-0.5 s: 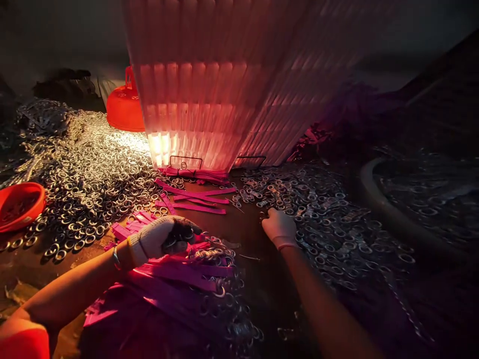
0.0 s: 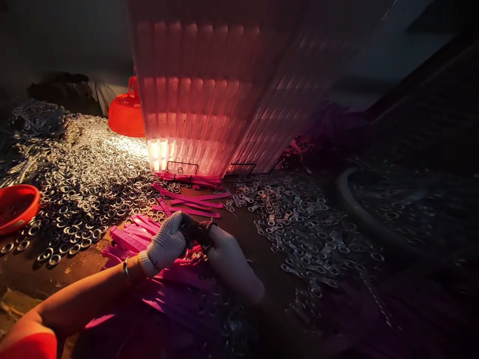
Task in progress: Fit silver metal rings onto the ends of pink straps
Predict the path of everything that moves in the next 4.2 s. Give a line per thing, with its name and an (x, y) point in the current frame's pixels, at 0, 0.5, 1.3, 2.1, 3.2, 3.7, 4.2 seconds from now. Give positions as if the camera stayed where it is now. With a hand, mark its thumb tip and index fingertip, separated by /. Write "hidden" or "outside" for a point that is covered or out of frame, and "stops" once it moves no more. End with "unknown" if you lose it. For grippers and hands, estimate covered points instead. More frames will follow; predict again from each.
silver metal ring: (192, 232) (207, 227) (240, 230) (190, 236) (190, 285) (188, 306) (193, 310)
silver metal clasp: (204, 234) (216, 240) (240, 238) (201, 240) (199, 290) (199, 296) (205, 301)
pink strap: (165, 207) (165, 207) (172, 216) (180, 247) (170, 291) stops
left hand: (196, 225)/(194, 231) (213, 214)/(211, 220) (162, 192)/(163, 193) (191, 220)/(194, 210) (188, 293)/(186, 303) (185, 318)/(188, 325) (177, 320)/(188, 329)
right hand: (204, 240)/(194, 233) (214, 234)/(211, 240) (234, 226)/(227, 225) (192, 242)/(181, 233) (215, 308)/(203, 297) (209, 325)/(201, 310) (211, 321)/(206, 316)

